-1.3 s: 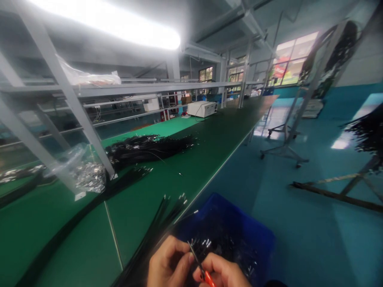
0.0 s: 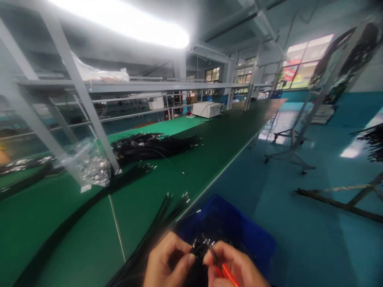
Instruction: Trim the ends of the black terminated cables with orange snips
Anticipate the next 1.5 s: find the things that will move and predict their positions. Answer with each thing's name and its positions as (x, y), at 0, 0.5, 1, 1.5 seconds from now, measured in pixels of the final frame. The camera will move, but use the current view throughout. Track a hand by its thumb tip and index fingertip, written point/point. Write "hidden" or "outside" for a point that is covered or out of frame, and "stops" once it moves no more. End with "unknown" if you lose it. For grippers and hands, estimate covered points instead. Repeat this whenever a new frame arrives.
black terminated cable bunch: (195, 250) (197, 261) stops
left hand: (191, 253)/(190, 258) (200, 266)/(192, 277) (196, 262)/(191, 270) (196, 264)/(193, 271)

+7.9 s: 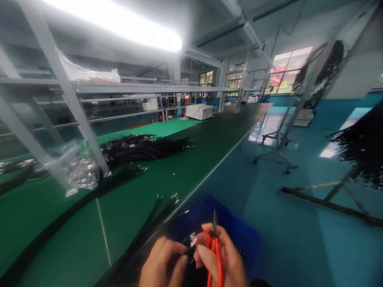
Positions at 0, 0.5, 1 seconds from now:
orange-handled snips: (214, 247) (212, 246) (201, 248)
right hand: (199, 240)/(205, 228) (196, 239)/(201, 229) (185, 246)/(189, 234)

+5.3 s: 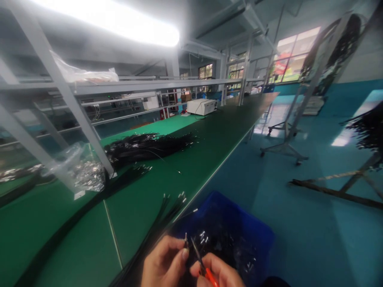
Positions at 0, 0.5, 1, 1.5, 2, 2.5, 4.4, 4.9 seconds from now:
orange-handled snips: hidden hidden (218, 247) (208, 253) (215, 251) (215, 255) hidden hidden
black terminated cable bunch: hidden (190, 250) (194, 249) (193, 253) (195, 256) (195, 254) (187, 255) (185, 249)

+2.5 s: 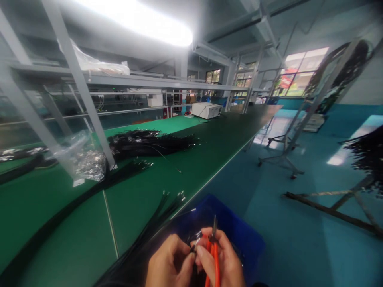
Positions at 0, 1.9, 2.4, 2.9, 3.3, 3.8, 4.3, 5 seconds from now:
orange-handled snips: (213, 252) hidden hidden (214, 254) (206, 253) (204, 273) (207, 269) (212, 262)
black terminated cable bunch: (193, 250) (187, 249) (185, 244) (187, 244) (187, 244) (184, 243) stops
left hand: (189, 250)/(188, 261) (187, 247)/(183, 254) (187, 247)/(184, 253) (186, 244)/(179, 252) (187, 246)/(188, 258) (182, 244)/(183, 251) (182, 244)/(180, 254) (183, 243)/(181, 250)

